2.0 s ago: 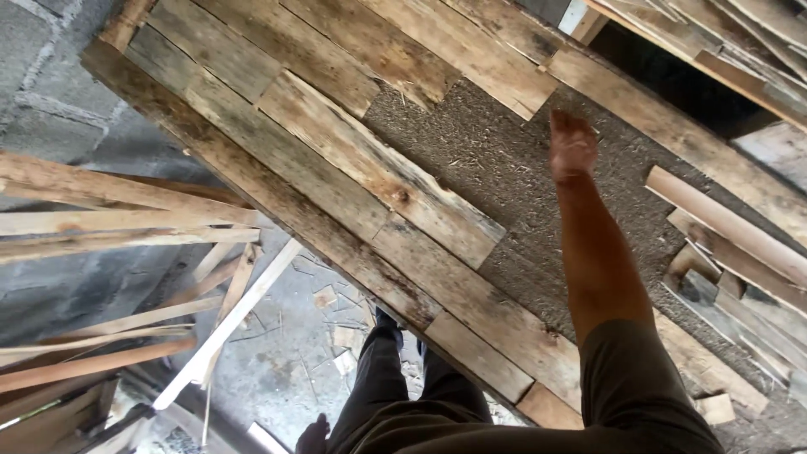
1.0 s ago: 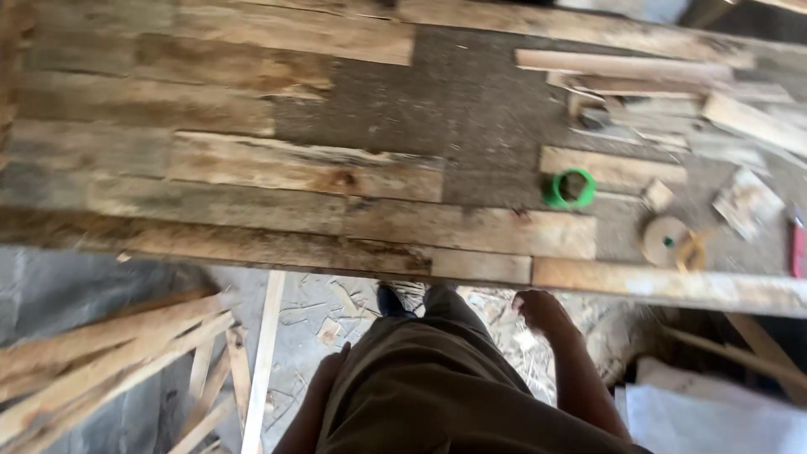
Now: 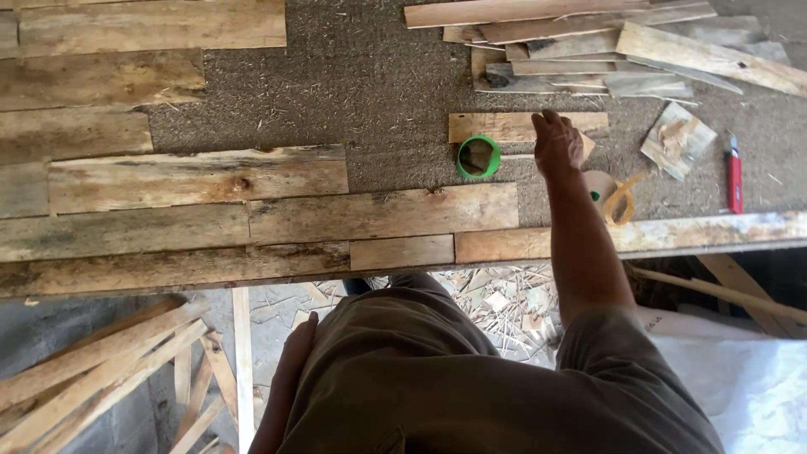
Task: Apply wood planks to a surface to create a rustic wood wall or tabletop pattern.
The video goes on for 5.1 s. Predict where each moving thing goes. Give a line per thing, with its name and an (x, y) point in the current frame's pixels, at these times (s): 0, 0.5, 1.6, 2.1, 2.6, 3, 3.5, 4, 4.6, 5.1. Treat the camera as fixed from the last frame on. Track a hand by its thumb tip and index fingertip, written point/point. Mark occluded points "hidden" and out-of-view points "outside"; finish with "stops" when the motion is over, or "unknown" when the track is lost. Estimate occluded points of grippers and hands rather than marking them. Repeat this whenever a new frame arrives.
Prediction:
short flat wooden strip: (525, 127) (538, 119) (425, 180) (400, 175) (414, 135) (396, 135) (278, 174) (133, 212) (77, 158) (30, 138)
red utility knife: (734, 177) (734, 177) (734, 177) (734, 177) (739, 191) (716, 185) (474, 250) (305, 264) (164, 252) (120, 214)
left hand: (313, 314)/(318, 327) (328, 315)/(328, 323) (429, 194)/(427, 190) (358, 187)/(406, 187) (390, 160)/(392, 163) (374, 153)/(377, 155) (299, 183)/(302, 176) (170, 212)/(149, 192) (118, 162)/(98, 134) (135, 151)/(104, 122)
right hand: (539, 124)/(534, 117) (540, 141)/(538, 104) (520, 203)/(532, 166) (725, 205)/(770, 183) (720, 204)/(722, 202) (707, 185)/(718, 187) (486, 266)/(501, 240) (325, 281)/(327, 266) (198, 261)/(206, 254) (160, 229)/(167, 223)

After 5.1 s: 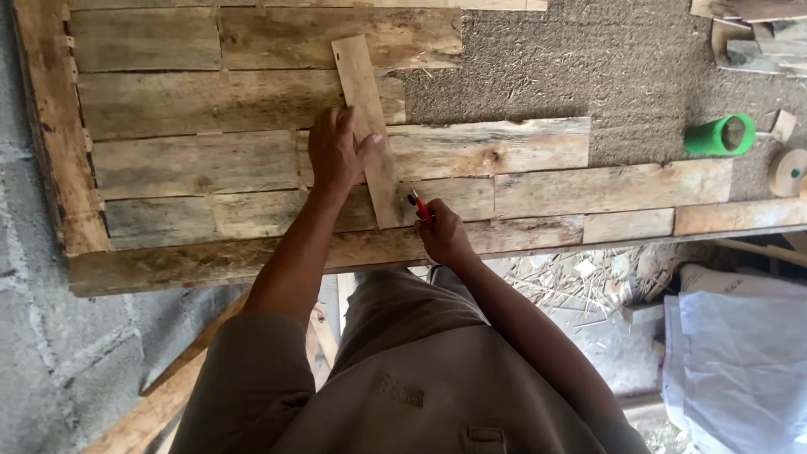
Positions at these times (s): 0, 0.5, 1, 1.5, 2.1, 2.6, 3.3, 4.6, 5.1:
red utility knife: (422, 209) (398, 210) stops
left hand: (375, 135)/(346, 104) (383, 177)/(375, 101) (380, 177)/(376, 101) (381, 171)/(376, 99) (384, 170)/(377, 99) (384, 170)/(379, 100) (386, 166)/(379, 99) (388, 166)/(380, 101) (391, 145)/(380, 101)
right hand: (418, 221)/(425, 213) (397, 222)/(406, 202) (393, 231)/(401, 207) (393, 228)/(404, 209) (394, 227)/(403, 205) (394, 228)/(406, 207) (392, 219)/(405, 209) (396, 221)/(408, 210) (400, 225)/(409, 207)

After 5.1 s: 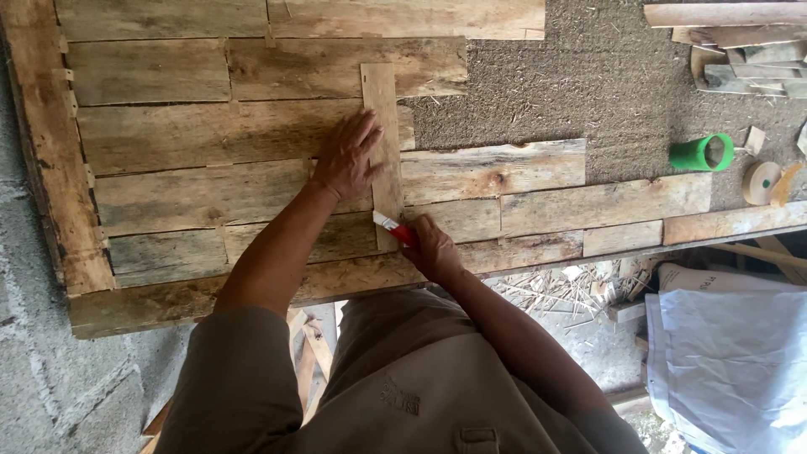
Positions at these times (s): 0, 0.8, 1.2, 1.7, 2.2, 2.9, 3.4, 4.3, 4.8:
red utility knife: (400, 232) (410, 124) (404, 120) (404, 123) (402, 134) (404, 156) (412, 150) (399, 129) (404, 152)
left hand: (394, 170)/(380, 125) (384, 134)/(387, 125) (389, 139)/(388, 115) (384, 129)/(387, 118) (376, 128)/(379, 117) (378, 128)/(378, 123) (383, 124)/(376, 122) (375, 132)/(382, 118) (374, 138)/(379, 121)
right hand: (403, 247)/(411, 229) (418, 138)/(409, 111) (421, 143)/(408, 106) (420, 142)/(407, 112) (414, 150)/(406, 126) (416, 177)/(407, 146) (419, 164)/(418, 138) (412, 147)/(399, 123) (417, 166)/(402, 148)

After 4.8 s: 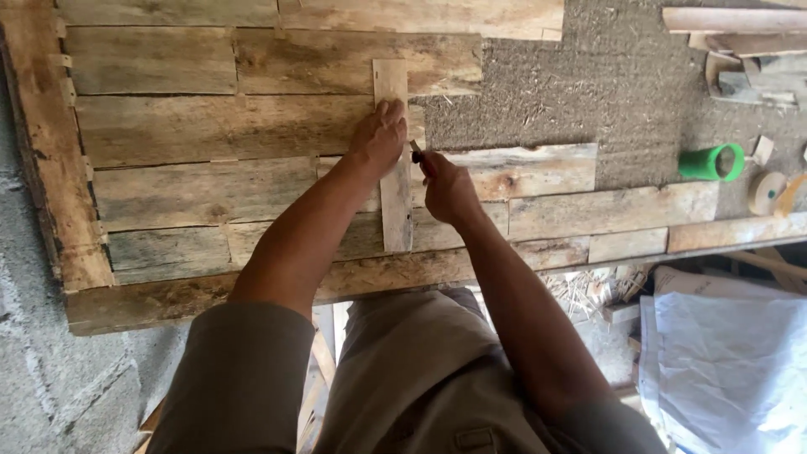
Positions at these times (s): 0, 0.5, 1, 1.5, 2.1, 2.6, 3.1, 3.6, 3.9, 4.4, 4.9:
red utility knife: (420, 160) (424, 151) (422, 121) (417, 120) (414, 128) (416, 161) (421, 163) (409, 162) (406, 167) (424, 188) (417, 193)
left hand: (389, 143)/(395, 125) (387, 146)/(397, 124) (407, 128)/(406, 111) (384, 153)/(395, 130) (396, 131)/(403, 123) (389, 138)/(394, 131) (400, 120)/(399, 113) (400, 112)/(399, 108) (404, 102)/(397, 102) (391, 114)/(397, 105) (364, 138)/(356, 113)
right hand: (433, 176)/(418, 156) (426, 171)/(425, 146) (430, 146)/(424, 112) (429, 151)/(427, 112) (425, 144)/(417, 118) (429, 182)/(421, 152) (433, 187)/(427, 156) (420, 192)/(416, 157) (422, 200)/(414, 162) (408, 213)/(441, 173) (382, 221)/(426, 180)

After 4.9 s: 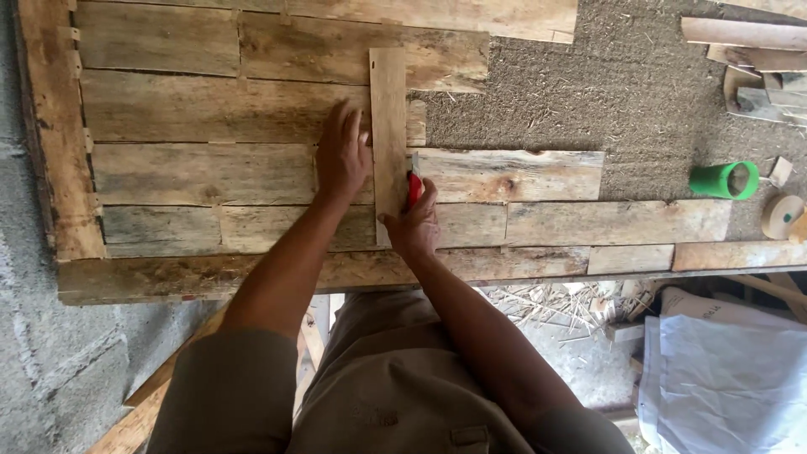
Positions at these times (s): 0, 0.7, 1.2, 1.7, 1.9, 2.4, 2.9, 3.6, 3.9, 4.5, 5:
short flat wooden strip: (390, 146) (529, 143) (522, 144) stops
red utility knife: (414, 188) (540, 186) (536, 198) stops
left hand: (367, 133)/(360, 108) (376, 161)/(373, 125) (377, 168)/(382, 143) (374, 165)/(379, 141) (374, 165)/(380, 140) (373, 166)/(378, 139) (373, 165)/(377, 138) (371, 164)/(374, 135) stops
right hand: (381, 216)/(427, 177) (518, 199)/(550, 194) (397, 136)/(417, 115) (392, 115)/(416, 114) (394, 118)/(417, 118) (411, 107)/(411, 109) (397, 148)/(414, 141) (386, 137)/(391, 137) (395, 134)/(390, 139) (403, 138)/(391, 134) (442, 98)/(439, 99)

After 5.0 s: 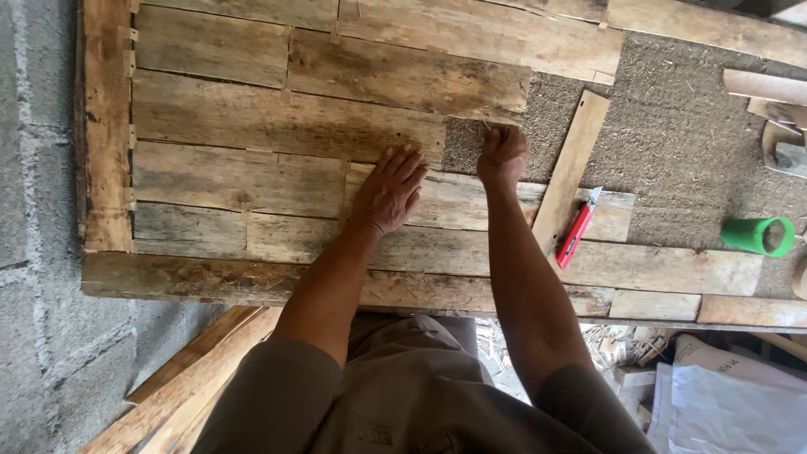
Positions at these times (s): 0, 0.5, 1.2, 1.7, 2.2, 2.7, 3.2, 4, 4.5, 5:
short flat wooden strip: (569, 175) (569, 175) (569, 175) (569, 175) (569, 175) (569, 175) (546, 194) (539, 196) (668, 258) (699, 293)
red utility knife: (577, 230) (577, 230) (577, 230) (577, 230) (577, 230) (577, 230) (577, 230) (577, 230) (577, 230) (572, 248)
left hand: (420, 192)/(425, 164) (422, 192)/(423, 161) (434, 198)/(438, 170) (456, 268)/(455, 231) (512, 334)/(516, 306) (555, 311)/(561, 291) (567, 304)/(567, 283) (546, 282)/(546, 275) (645, 321)/(644, 313) (603, 285)/(613, 271)
right hand: (496, 131)/(494, 131) (488, 132)/(491, 135) (527, 333)/(525, 329) (536, 361)/(532, 362) (630, 397)/(615, 389) (637, 389)/(627, 384) (664, 377)/(670, 372) (652, 334)/(652, 320) (691, 325)/(689, 308) (715, 316)/(707, 317)

